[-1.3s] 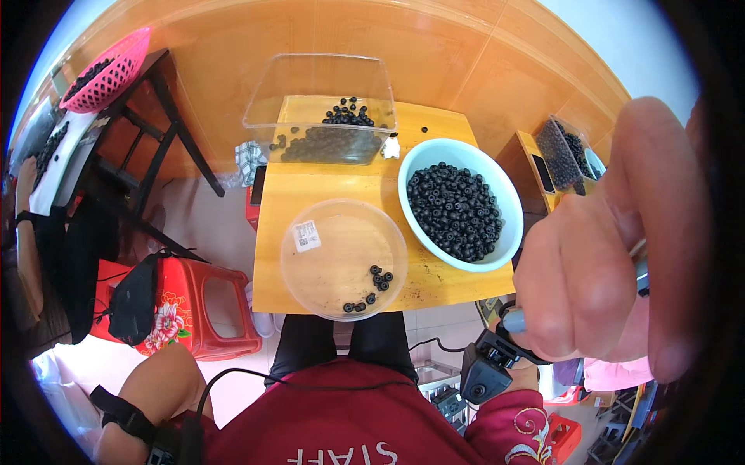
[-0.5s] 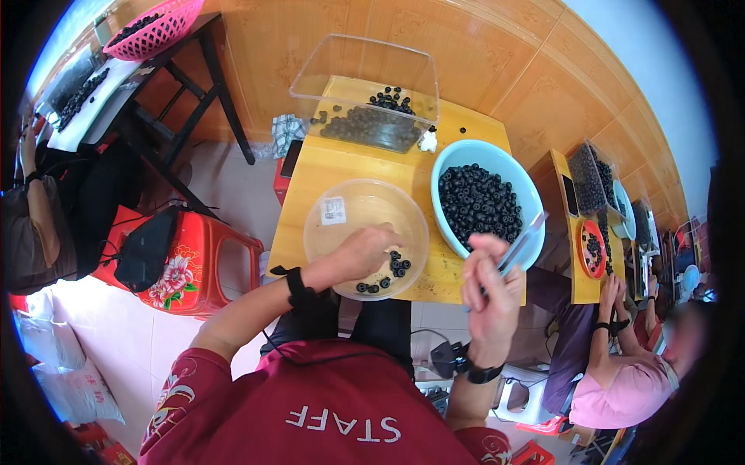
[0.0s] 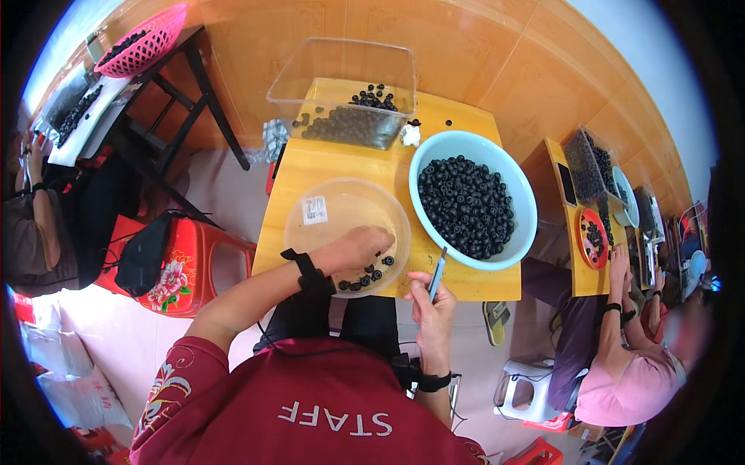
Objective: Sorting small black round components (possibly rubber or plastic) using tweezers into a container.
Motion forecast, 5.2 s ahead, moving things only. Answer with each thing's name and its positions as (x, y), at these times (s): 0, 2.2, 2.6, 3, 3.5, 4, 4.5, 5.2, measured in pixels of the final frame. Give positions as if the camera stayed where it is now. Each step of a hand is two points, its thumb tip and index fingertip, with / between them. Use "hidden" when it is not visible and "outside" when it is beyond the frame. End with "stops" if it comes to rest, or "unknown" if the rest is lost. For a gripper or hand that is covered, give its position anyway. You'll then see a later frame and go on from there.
light blue utility knife: (436, 277) (374, 264) (362, 274) (371, 264) (379, 274) (360, 269) (362, 281) (391, 262)
small black round component: (380, 252) (333, 252) (334, 256) (332, 271) (353, 274) (337, 285) (337, 259) (335, 275)
left hand: (375, 255)/(384, 249) (330, 251)/(338, 245) (331, 254)/(338, 246) (330, 265)/(335, 258) (347, 270)/(348, 260) (334, 283)/(340, 272) (332, 256)/(341, 251) (333, 276)/(343, 270)
right hand: (417, 282)/(412, 274) (376, 274)/(376, 255) (363, 286)/(365, 262) (374, 277)/(374, 258) (357, 284)/(362, 265) (341, 286)/(334, 282) (364, 293)/(365, 271) (395, 272)/(393, 255)

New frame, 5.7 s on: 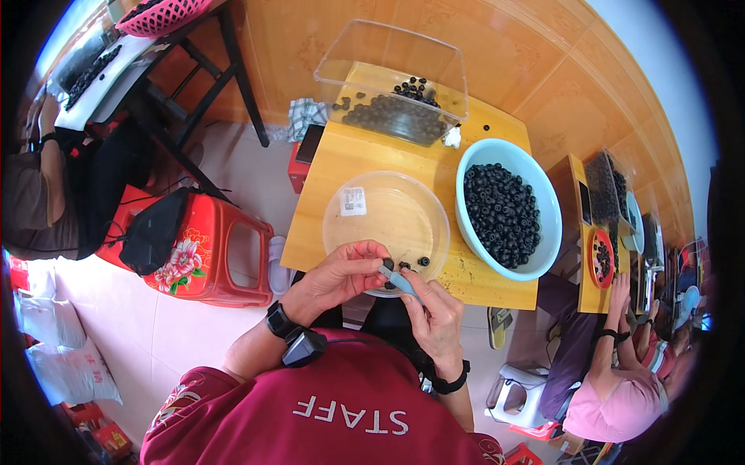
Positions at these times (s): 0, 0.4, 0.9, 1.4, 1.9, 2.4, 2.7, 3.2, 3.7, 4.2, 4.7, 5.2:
light blue utility knife: (403, 284) (404, 283) (424, 270) (403, 278) (422, 270) (427, 265) (426, 274) (408, 287) (408, 287) (408, 286) (423, 269) (465, 277)
small black round component: (388, 265) (387, 266) (386, 273) (379, 300) (392, 290) (397, 285) (392, 270) (390, 266) (392, 268) (392, 268) (390, 276) (452, 233)
left hand: (377, 261)/(385, 253) (376, 261)/(383, 254) (378, 271)/(384, 263) (375, 298)/(380, 282) (386, 287)/(391, 277) (389, 278)/(393, 271) (383, 269)/(392, 261) (379, 264)/(388, 258) (381, 263)/(388, 258) (381, 264)/(388, 259) (381, 271)/(385, 267) (449, 227)/(449, 220)
right hand: (404, 297)/(407, 274) (405, 295)/(409, 273) (427, 281)/(429, 260) (384, 297)/(379, 286) (400, 289)/(395, 282) (404, 281)/(399, 276) (416, 283)/(417, 269) (407, 296)/(412, 279) (408, 296)/(413, 278) (407, 295)/(413, 279) (429, 278)/(428, 266) (463, 286)/(458, 277)

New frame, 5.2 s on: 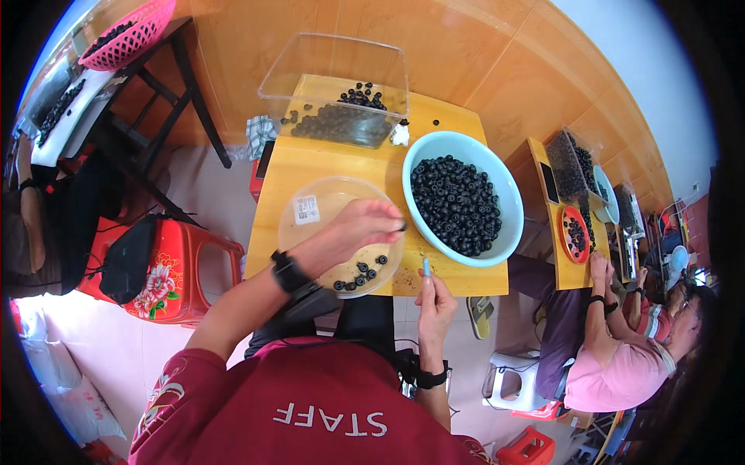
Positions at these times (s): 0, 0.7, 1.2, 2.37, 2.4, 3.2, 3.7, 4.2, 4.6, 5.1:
light blue utility knife: (426, 270) (418, 263) (414, 266) (377, 280) (377, 280) (392, 263) (365, 264) (467, 228) (502, 219) (441, 257)
small black round component: (362, 266) (362, 266) (362, 261) (347, 262) (347, 263) (339, 272) (346, 285) hidden hidden hidden
small black round component: (339, 285) (339, 285) (339, 285) hidden hidden hidden hidden hidden hidden (338, 266)
left hand: (398, 221)/(399, 215) (342, 268)/(348, 258) (359, 269)/(364, 260) (343, 262)/(350, 254) (343, 262)/(350, 254) (336, 269)/(339, 263) (340, 282)/(337, 272) (344, 285)/(346, 269) (343, 284)/(347, 273) (336, 271)/(337, 261)
right hand: (425, 279)/(419, 271) (420, 273)/(413, 266) (413, 277)/(409, 268) (376, 289)/(379, 275) (376, 289)/(379, 275) (377, 273)/(378, 261) (348, 283)/(349, 275) (457, 236)/(460, 232) (492, 222)/(499, 215) (430, 263)/(434, 254)

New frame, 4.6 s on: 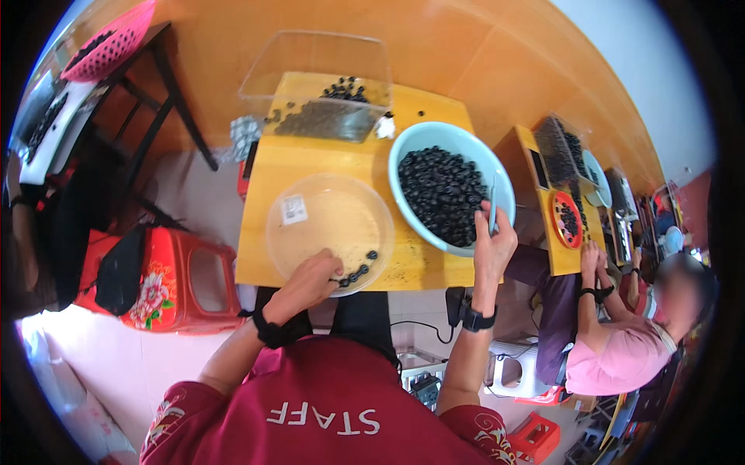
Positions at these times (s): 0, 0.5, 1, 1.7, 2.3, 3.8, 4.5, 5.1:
light blue utility knife: (492, 209) (432, 251) (413, 260) (353, 275) (350, 274) (353, 271) (449, 221) (420, 253)
small black round component: hidden (329, 265) (329, 263) (330, 253) (330, 256) (348, 279) hidden hidden
left hand: (335, 283)/(339, 272) (327, 271)/(328, 260) (328, 265)/(330, 257) (321, 249)/(327, 243) (318, 256)/(327, 247) (338, 272)/(339, 270) (336, 276)/(337, 267) (346, 268)/(346, 267)
right hand: (482, 213)/(489, 206) (422, 258)/(425, 248) (405, 269)/(410, 258) (353, 282)/(354, 267) (353, 281)/(354, 267) (341, 284)/(341, 265) (433, 230)/(435, 222) (406, 258)/(407, 252)

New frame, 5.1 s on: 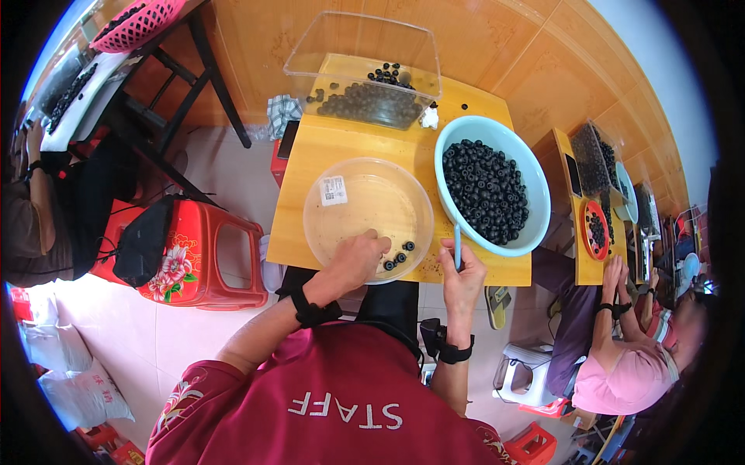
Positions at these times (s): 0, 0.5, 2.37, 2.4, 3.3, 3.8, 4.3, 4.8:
light blue utility knife: (458, 245) (446, 248) (401, 252) (399, 253) (525, 225) (483, 248) (465, 249) (394, 258)
small black round component: (389, 265) (389, 265) (389, 265) (389, 265) (389, 265) (378, 252) (367, 238) (374, 234)
left hand: (380, 254)/(381, 253) (375, 253)/(378, 243) (366, 251)/(367, 243) (369, 252)/(368, 243) (380, 260)/(381, 250) (393, 264)/(395, 256) (367, 242)/(366, 234) (365, 231)/(375, 224)
right hand: (443, 250)/(445, 244) (433, 255)/(435, 248) (385, 264)/(387, 244) (379, 267)/(381, 247) (507, 223)/(523, 207) (469, 251)/(475, 238) (453, 251)/(456, 242) (396, 265)/(397, 250)

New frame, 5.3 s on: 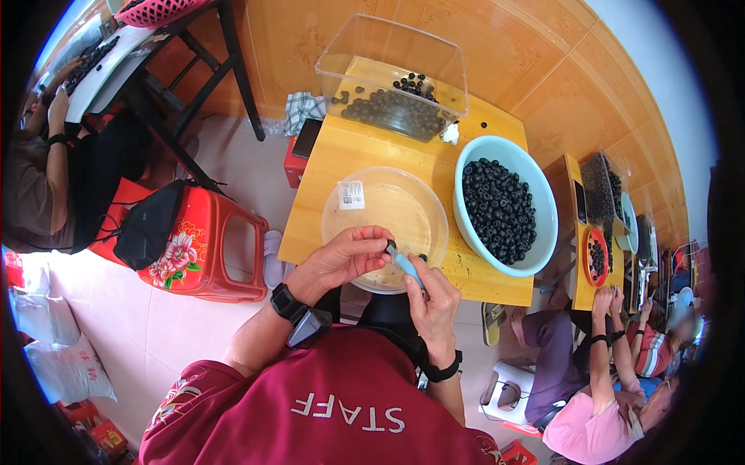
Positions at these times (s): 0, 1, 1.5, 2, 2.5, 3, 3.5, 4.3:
light blue utility knife: (407, 267) (407, 269) (425, 254) (409, 254) (421, 265) (536, 248) (492, 266) (403, 270)
small black round component: (390, 245) (391, 249) (389, 255) (386, 273) (403, 271) hidden hidden hidden
small black round component: (412, 267) (412, 267) (412, 267) hidden hidden hidden hidden (389, 247)
left hand: (382, 240)/(390, 235) (381, 243)/(385, 238) (382, 248)/(387, 243) (383, 265)/(382, 255) (394, 265)/(396, 261) (410, 266)/(416, 258) (413, 268)/(416, 262) (381, 246)/(389, 239)
right hand: (410, 276)/(415, 259) (411, 277)/(414, 260) (426, 262)/(429, 247) (391, 269)/(392, 264) (400, 274)/(402, 265) (523, 244)/(535, 235) (482, 268)/(487, 258) (404, 277)/(407, 264)

